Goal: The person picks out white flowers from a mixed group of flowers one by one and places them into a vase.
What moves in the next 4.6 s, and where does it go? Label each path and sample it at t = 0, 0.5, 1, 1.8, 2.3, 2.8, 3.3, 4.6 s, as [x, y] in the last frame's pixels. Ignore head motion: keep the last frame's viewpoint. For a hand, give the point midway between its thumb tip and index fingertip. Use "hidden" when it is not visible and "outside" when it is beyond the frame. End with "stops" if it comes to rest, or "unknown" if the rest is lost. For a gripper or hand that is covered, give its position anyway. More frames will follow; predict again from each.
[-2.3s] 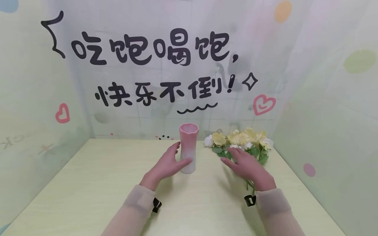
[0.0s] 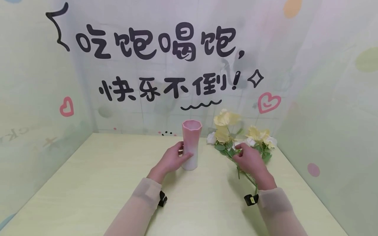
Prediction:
yellow flower with a bare stem: [230, 131] [215, 144] [206, 157] stops
small white rose with a leafy stem: [242, 153] [242, 153] [242, 153] [242, 153] [244, 155] [247, 150] [248, 141] [237, 134]
yellow flower with a bare stem: [224, 138] [224, 138] [224, 138] [224, 138] [225, 139] [227, 134] [227, 136] [216, 135]
right hand: [230, 153] [215, 161] [213, 165] [247, 171] [247, 170] [248, 165] [245, 155] [237, 145]

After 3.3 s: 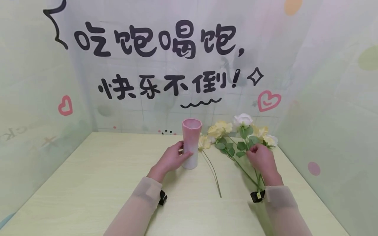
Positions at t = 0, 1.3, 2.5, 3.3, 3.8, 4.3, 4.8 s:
small white rose with a leafy stem: [247, 138] [236, 131] [237, 126] [237, 126] [237, 126] [238, 110] [245, 90]
yellow flower with a bare stem: [226, 134] [216, 132] [214, 145] stops
right hand: [244, 152] [236, 143] [232, 138] [231, 138] [231, 137] [230, 121] [226, 102]

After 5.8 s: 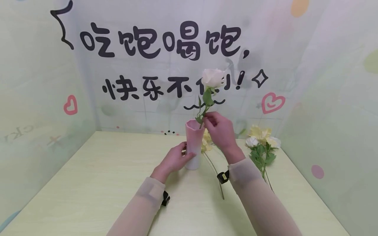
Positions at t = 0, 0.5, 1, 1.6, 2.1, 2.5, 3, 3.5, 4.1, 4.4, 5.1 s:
small white rose with a leafy stem: [207, 102] [193, 109] stops
large white rose with a leafy stem: [229, 149] [229, 149] [229, 149] [229, 149] [229, 149] [229, 149] [232, 144] [238, 137] [235, 128] [237, 128] [234, 125]
right hand: [198, 118] [204, 128] [229, 145] [237, 160] [236, 164] [237, 166] [238, 165] [239, 158] [235, 148] [233, 143] [229, 141]

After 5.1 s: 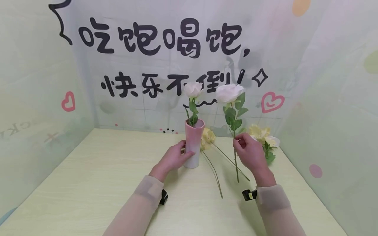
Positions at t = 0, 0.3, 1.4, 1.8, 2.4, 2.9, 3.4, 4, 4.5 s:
large white rose with a leafy stem: [234, 123] [235, 122] [238, 119] [242, 116] [258, 101] [280, 103] [268, 97] [240, 89] [207, 106]
right hand: [229, 140] [228, 140] [229, 136] [233, 133] [240, 118] [246, 106] [232, 105] [214, 106] [199, 120]

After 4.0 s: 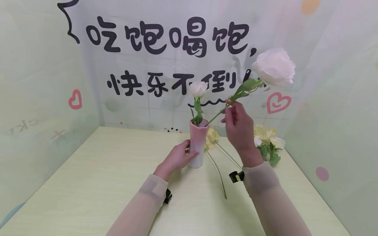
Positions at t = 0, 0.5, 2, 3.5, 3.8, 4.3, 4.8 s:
large white rose with a leafy stem: [246, 89] [212, 106] [219, 105] stops
yellow flower with a bare stem: [265, 137] [265, 137] [264, 137] [245, 128] [229, 141] stops
right hand: [220, 106] [204, 120] [257, 143] [246, 155] [233, 161] [240, 157] [261, 160]

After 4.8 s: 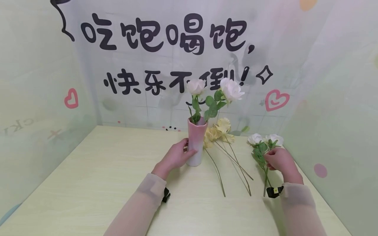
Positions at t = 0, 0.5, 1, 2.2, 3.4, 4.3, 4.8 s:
white rose with broad green leaves: [260, 153] [259, 153] [256, 152] [257, 116] [253, 87] [221, 88] [201, 108]
right hand: [259, 158] [258, 169] [254, 167] [246, 136] [228, 111] [203, 108] [199, 120]

